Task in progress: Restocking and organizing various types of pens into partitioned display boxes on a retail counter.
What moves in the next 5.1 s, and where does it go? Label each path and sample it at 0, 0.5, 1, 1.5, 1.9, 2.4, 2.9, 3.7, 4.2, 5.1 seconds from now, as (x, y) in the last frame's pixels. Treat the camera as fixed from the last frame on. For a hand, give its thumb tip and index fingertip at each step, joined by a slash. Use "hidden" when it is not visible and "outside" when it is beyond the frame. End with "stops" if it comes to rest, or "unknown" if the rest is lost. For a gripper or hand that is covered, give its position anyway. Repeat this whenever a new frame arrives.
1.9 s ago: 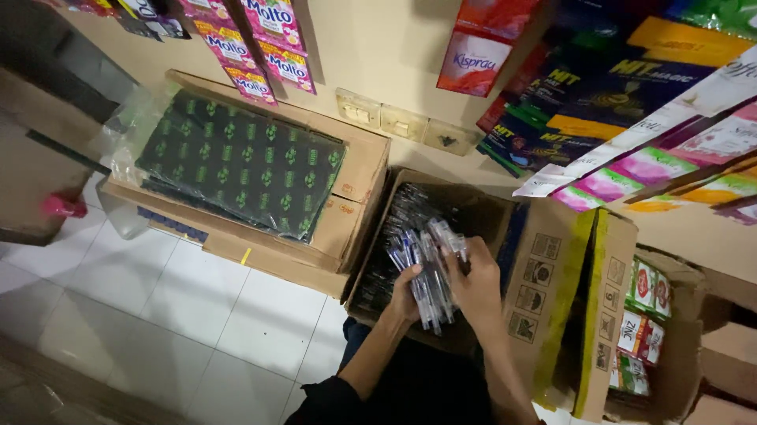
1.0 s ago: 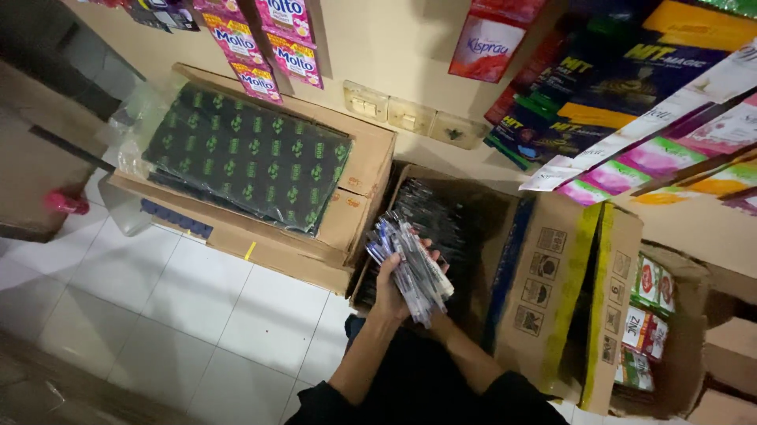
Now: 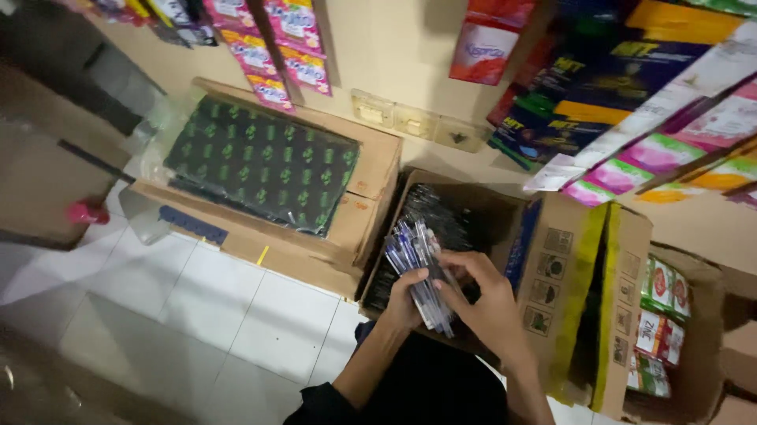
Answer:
bundle of assorted pens: (420, 275) (352, 338) outside outside outside outside outside hidden hidden hidden
left hand: (419, 274)/(437, 258) (357, 333)/(375, 318) outside outside outside outside outside unknown
right hand: (437, 287)/(438, 258) (364, 344)/(331, 282) outside outside outside outside unknown

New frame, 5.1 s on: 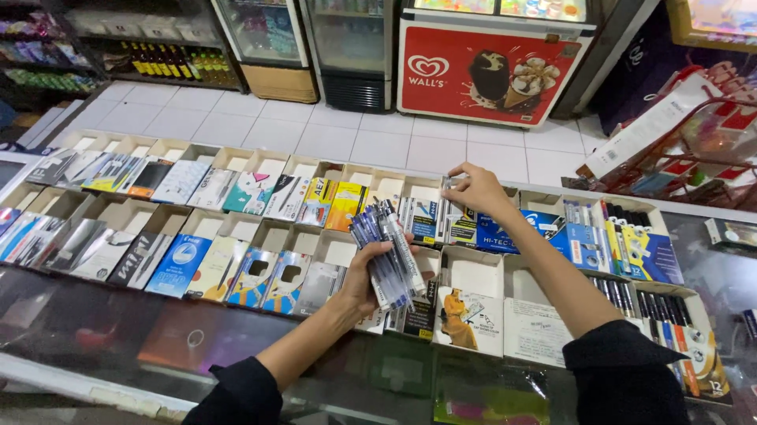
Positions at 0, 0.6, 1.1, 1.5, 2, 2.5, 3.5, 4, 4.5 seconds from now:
bundle of assorted pens: (387, 254) (390, 255) (387, 260) (388, 259) (362, 250) (314, 274) (323, 284) stops
clear pen with black cap: hidden hidden (396, 234) (451, 235) (542, 204) (527, 208) (406, 272) (396, 282) (399, 294)
left hand: (389, 242)/(408, 232) (394, 245)/(406, 238) (393, 245)/(399, 242) (389, 241)/(408, 235) (356, 233)/(376, 221) (312, 261)/(333, 246) (325, 268)/(357, 255) stops
right hand: (444, 197)/(451, 178) (400, 255)/(392, 208) (392, 254)/(393, 216) (452, 228)/(462, 174) (544, 195)/(572, 151) (535, 201)/(562, 156) (399, 255)/(414, 226) (393, 267)/(402, 244) (371, 258)/(368, 232)

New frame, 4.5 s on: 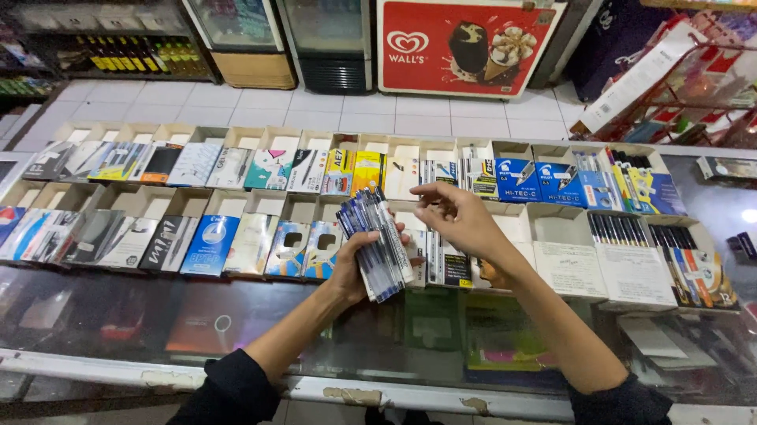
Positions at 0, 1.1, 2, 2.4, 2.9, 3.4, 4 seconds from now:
bundle of assorted pens: (375, 244) (376, 246) (373, 246) (376, 248) (379, 248) (390, 243) (415, 243)
silver marker with black cap: hidden (396, 235) (425, 189) (472, 149) (508, 186) (495, 220) (486, 232)
left hand: (374, 230)/(397, 217) (375, 232)/(398, 232) (377, 234)/(398, 226) (375, 238)/(399, 228) (377, 237)/(398, 223) (390, 231)/(412, 221) (413, 226)/(431, 210)
right hand: (418, 214)/(411, 190) (393, 227)/(389, 192) (422, 179)/(431, 130) (474, 144)/(506, 90) (510, 178)/(535, 136) (495, 219)/(496, 188) (487, 228)/(480, 206)

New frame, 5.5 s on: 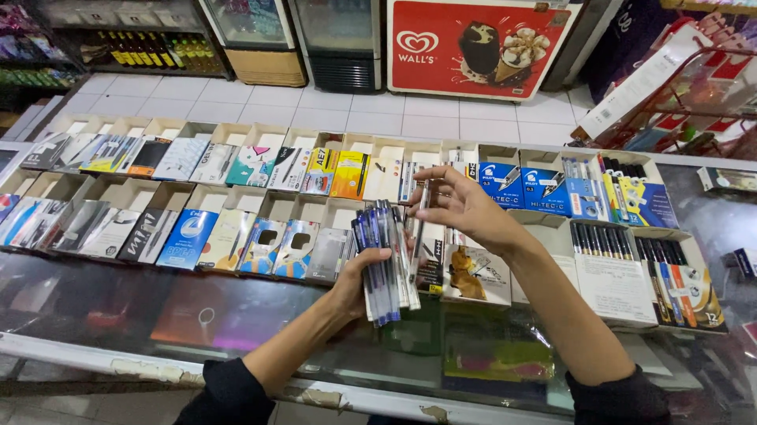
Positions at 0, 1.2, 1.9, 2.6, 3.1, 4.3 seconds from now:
bundle of assorted pens: (384, 262) (428, 236) (439, 223) (441, 216) (444, 227) (439, 228)
slim clear pen: (420, 224) (537, 102) (487, 157) hidden hidden hidden
white marker with black cap: hidden hidden hidden (462, 212) (463, 223) (576, 151)
left hand: (396, 242)/(409, 245) (432, 221)/(456, 211) (442, 209)/(454, 195) (439, 209)/(463, 203) (445, 210)/(467, 207) (446, 211)/(471, 195)
right hand: (418, 219)/(414, 177) (533, 95)/(551, 54) (484, 153)/(488, 136) (462, 194)/(452, 157) (444, 206)/(437, 162) (584, 144)/(615, 99)

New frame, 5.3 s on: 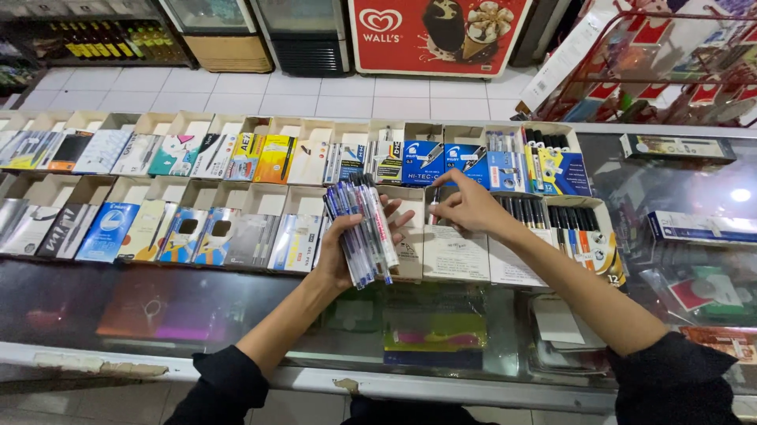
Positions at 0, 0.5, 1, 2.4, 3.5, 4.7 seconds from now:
bundle of assorted pens: (361, 233) (382, 242) (381, 243) (369, 234) (390, 258) (338, 232)
white marker with black cap: (383, 227) (408, 242) (445, 179) (441, 210) (462, 214) (462, 214)
silver marker with black cap: hidden hidden hidden hidden (427, 206) (448, 156)
left hand: (358, 216)/(387, 193) (380, 226)/(412, 217) (381, 223)/(414, 208) (366, 215)/(399, 198) (389, 241)/(432, 232) (337, 212)/(370, 199)
right hand: (435, 210)/(435, 186) (401, 221)/(400, 202) (447, 165)/(461, 124) (438, 207)/(442, 184) (430, 175)/(434, 156) (444, 142)/(475, 106)

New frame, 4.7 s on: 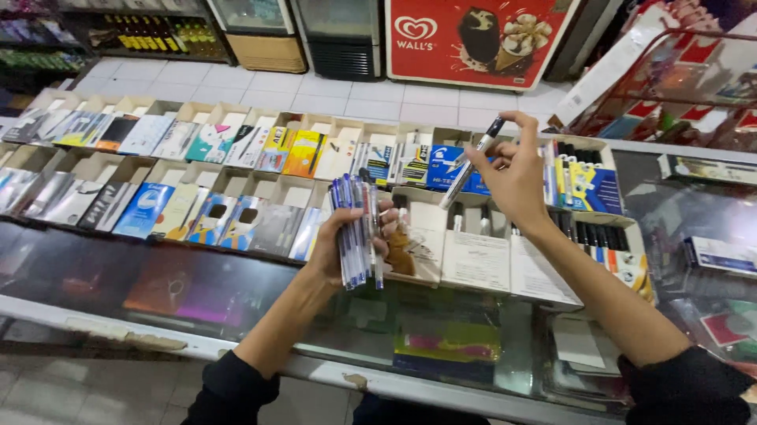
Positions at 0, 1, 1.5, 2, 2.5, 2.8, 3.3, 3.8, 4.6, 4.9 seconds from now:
bundle of assorted pens: (357, 231) (310, 247) (322, 253) (324, 258) (335, 263) (345, 257) (368, 248) (366, 247) (383, 266) (383, 269)
silver marker with black cap: (471, 163) (400, 213) (403, 215) (404, 216) (405, 216) (406, 216) (406, 216) (406, 216) hidden hidden
white marker with black cap: (369, 222) (327, 233) (337, 242) (341, 250) (366, 221) (464, 150) (474, 205) (464, 216) hidden hidden
clear pen with blue ends: hidden hidden hidden hidden hidden hidden hidden hidden (402, 269) (413, 246)
left hand: (358, 212)/(390, 201) (312, 232)/(353, 221) (324, 235)/(363, 227) (325, 243)/(370, 237) (339, 248)/(378, 245) (351, 240)/(377, 242) (373, 234)/(405, 223) (370, 232)/(404, 220) (381, 249)/(428, 241) (389, 251)/(431, 253)
right hand: (468, 149)/(501, 114) (400, 198)/(402, 186) (402, 219)/(412, 192) (343, 223)/(352, 195) (375, 206)/(380, 173) (471, 140)/(497, 95) (477, 192)/(489, 158) (466, 217)/(471, 191) (418, 218)/(410, 218) (435, 205)/(432, 198)

